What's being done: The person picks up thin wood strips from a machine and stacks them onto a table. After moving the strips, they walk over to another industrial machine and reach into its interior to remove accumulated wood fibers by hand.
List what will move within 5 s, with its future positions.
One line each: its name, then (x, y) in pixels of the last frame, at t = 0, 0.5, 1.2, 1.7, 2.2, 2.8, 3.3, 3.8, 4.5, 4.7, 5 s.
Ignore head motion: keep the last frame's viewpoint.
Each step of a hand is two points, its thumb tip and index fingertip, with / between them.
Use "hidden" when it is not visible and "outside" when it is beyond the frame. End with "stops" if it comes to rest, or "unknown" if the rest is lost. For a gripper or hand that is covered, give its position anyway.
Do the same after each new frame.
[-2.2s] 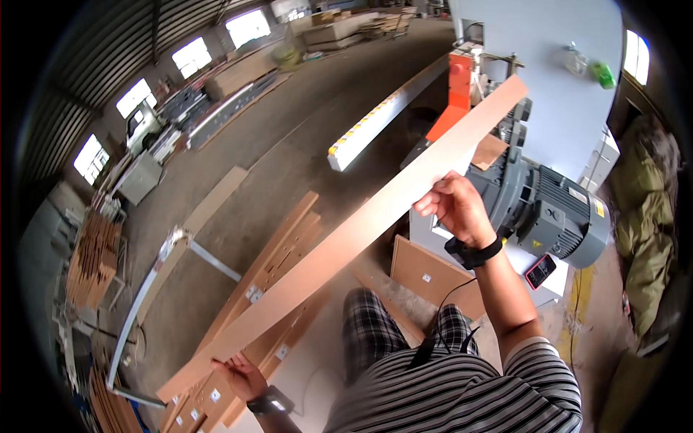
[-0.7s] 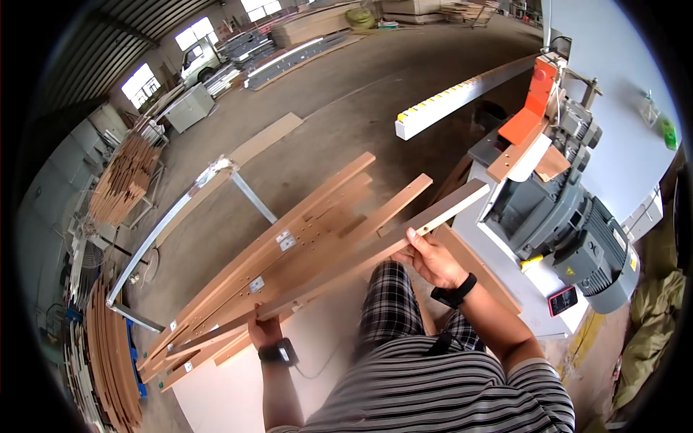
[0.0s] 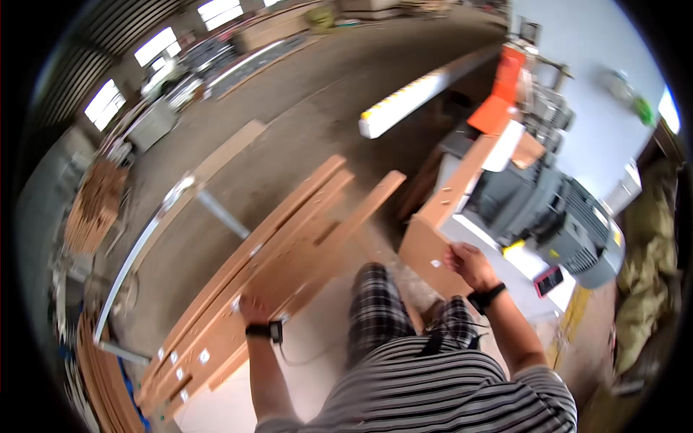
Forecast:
long plain wood strip: (251, 258) (266, 236) stops
short drilled wood strip with label: (460, 180) (441, 190) (375, 238) (348, 271) (289, 290) (257, 289) (222, 291) (247, 273) stops
short drilled wood strip with label: hidden hidden hidden hidden hidden hidden hidden (511, 120) (511, 120) (520, 142) (522, 153)
left hand: (245, 294)/(243, 291) (332, 340)/(333, 333) (265, 345)/(268, 333) (271, 331)/(274, 323) (265, 314)/(265, 306) (238, 306)/(240, 308) (225, 297)/(235, 297) (307, 318)/(301, 308) (326, 330)/(321, 318) (325, 328)/(320, 319) (315, 325)/(312, 319)
right hand: (456, 242)/(450, 248) (431, 210)/(427, 218) (386, 230)/(376, 233) (387, 241)/(380, 245) (385, 271)/(378, 273) (422, 271)/(419, 276) (417, 278)/(413, 283) (427, 270)/(423, 274) (471, 179)/(461, 188) (469, 164)/(459, 173) (452, 179)/(449, 186)

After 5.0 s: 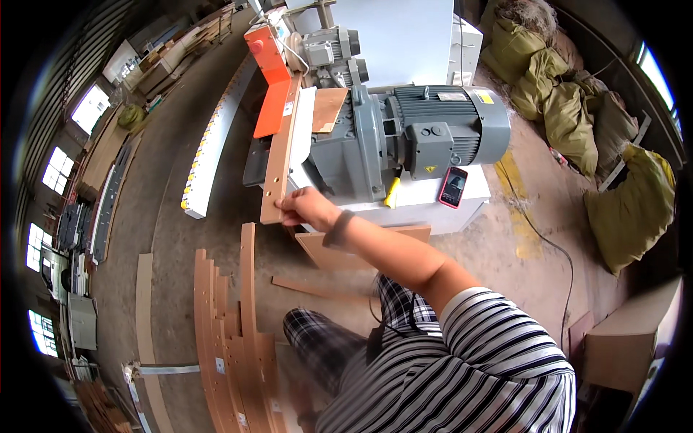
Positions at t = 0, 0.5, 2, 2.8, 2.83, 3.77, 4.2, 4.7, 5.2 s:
short drilled wood strip with label: (281, 146) (280, 180) (259, 283) (254, 323) (254, 322) (248, 397) (251, 393) (243, 380) (243, 380)
left hand: (304, 381)/(299, 378) (291, 372)/(285, 366) (274, 368)/(251, 365) (285, 387)/(299, 380) (287, 388)/(298, 380) (258, 406)/(241, 412) (262, 415)/(248, 410) (273, 403)/(257, 411) (284, 404)/(265, 412)
right hand: (277, 200)/(280, 208) (273, 222)/(276, 230) (267, 355)/(258, 336) (279, 321)/(281, 327) (279, 320)/(282, 327) (316, 288)/(318, 297) (332, 277)/(333, 285) (324, 299)/(324, 303) (329, 316)/(329, 318)

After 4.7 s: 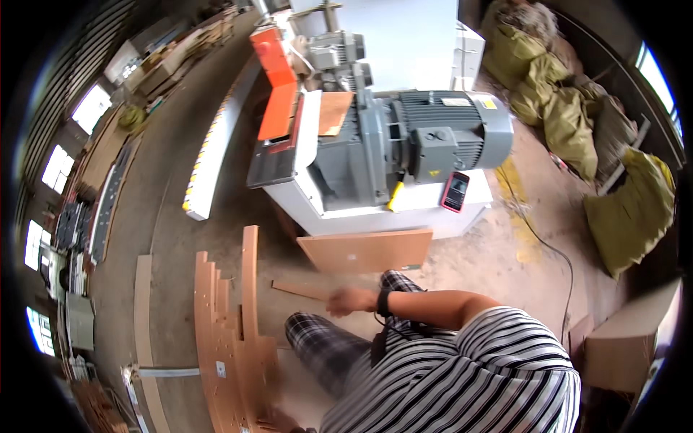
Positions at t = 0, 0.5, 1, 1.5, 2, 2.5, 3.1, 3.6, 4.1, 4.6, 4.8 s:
short drilled wood strip with label: hidden hidden hidden hidden hidden (302, 120) (302, 120) (311, 155) (297, 199) (280, 271) (278, 307)
left hand: (274, 405)/(258, 413) (285, 407)/(265, 414) (285, 406)/(266, 413) (285, 407)/(270, 416) (287, 407)/(269, 415) (287, 405)/(269, 414) (288, 404)/(270, 412) (285, 410)/(267, 414) (277, 363)/(266, 348) (285, 430)/(267, 419) outside
right hand: (330, 302)/(330, 306) (335, 319)/(335, 322) (336, 319)/(335, 322) (334, 312)/(335, 316) (326, 275)/(328, 281) (329, 261)/(330, 269) (322, 216)/(318, 227) (282, 231)/(287, 238) (279, 257)/(286, 262) (269, 294)/(270, 297) (276, 328)/(277, 331)

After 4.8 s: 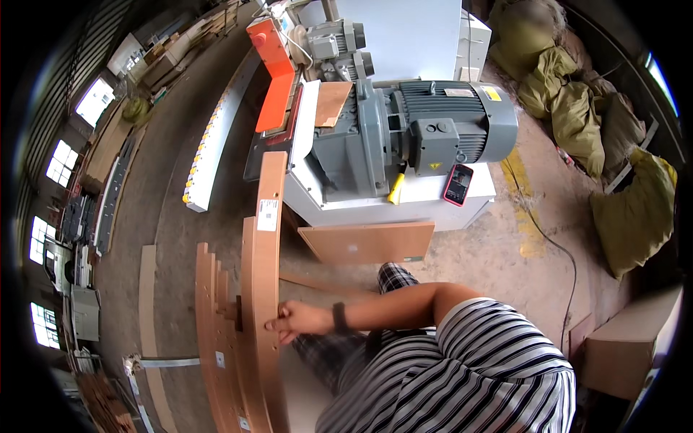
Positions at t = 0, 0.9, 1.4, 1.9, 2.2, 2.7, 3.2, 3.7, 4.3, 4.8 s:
short drilled wood strip with label: (265, 303) (238, 324) (245, 328) (238, 401) (247, 412) (243, 396) stops
long drilled wood strip: hidden hidden hidden hidden hidden hidden hidden (292, 97) (292, 97) (284, 149)
left hand: (278, 431)/(260, 426) (295, 384)/(317, 369) (293, 377)/(316, 366) (264, 411)/(250, 408) (274, 418)/(256, 421) (268, 420)/(255, 421) (275, 420)/(262, 424) (267, 420)/(253, 429) (282, 405)/(264, 409) (278, 377)/(257, 379)
right hand: (269, 321)/(270, 324) (288, 323)/(282, 327) (286, 316)/(279, 320) (303, 296)/(305, 302) (309, 295)/(310, 302) (320, 286)/(322, 293) (314, 292)/(316, 298) (311, 285)/(314, 294) (288, 181)/(284, 199) (271, 211)/(277, 219)

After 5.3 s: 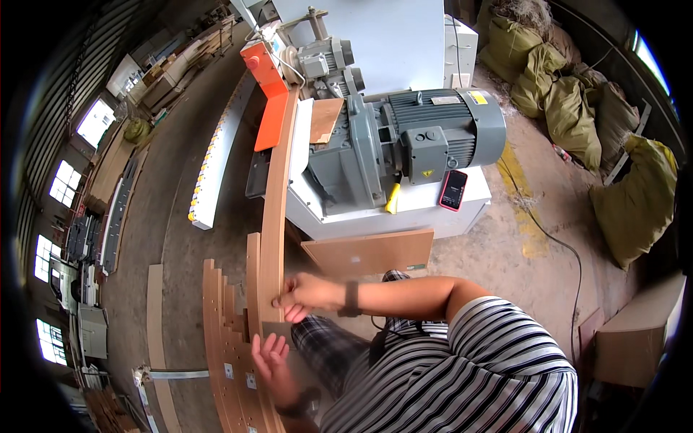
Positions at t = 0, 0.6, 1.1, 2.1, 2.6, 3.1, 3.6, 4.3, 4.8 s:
long drilled wood strip: (275, 200) (272, 243) (272, 273) (272, 307) (268, 320) (276, 338) (230, 401) (208, 407) (215, 349)
left hand: (272, 350)/(259, 334) (284, 395)/(284, 388) (299, 402)/(297, 394) (291, 413)/(288, 381) (291, 410)/(285, 380) (292, 406)/(294, 384) outside (229, 417)/(226, 414) (248, 388)/(239, 391)
right hand: (275, 299)/(282, 301) (266, 287)/(270, 293) (274, 305)/(275, 319) (273, 298)/(278, 313) (275, 334)/(281, 347) (279, 335)/(285, 347) (278, 246)/(273, 252) (267, 302)/(269, 310) (330, 283)/(330, 289)

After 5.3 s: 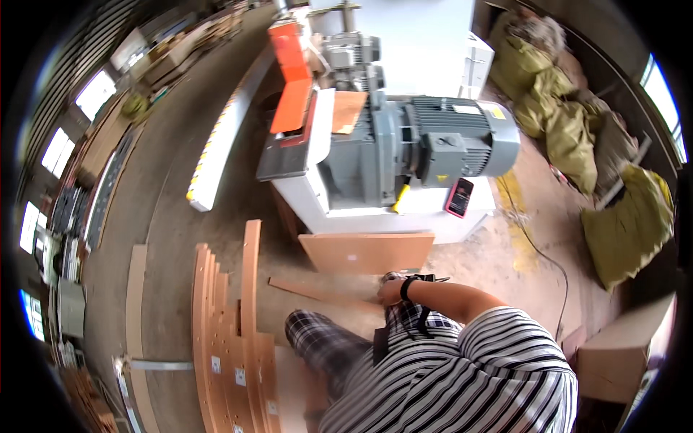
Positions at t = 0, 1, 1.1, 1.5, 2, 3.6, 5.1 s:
long drilled wood strip with label: hidden hidden hidden hidden hidden (288, 160) (276, 263)
left hand: (325, 371)/(306, 358) (334, 378)/(303, 361) (332, 377)/(302, 362) (337, 376)/(306, 360) (335, 372)/(309, 359) (327, 375)/(313, 360) (298, 408)/(289, 382)
right hand: (379, 301)/(381, 296) (377, 303)/(380, 301) (378, 304)/(381, 300) (379, 304)/(380, 298) (376, 303)/(380, 296) (280, 218)/(281, 225) (275, 285)/(278, 301)

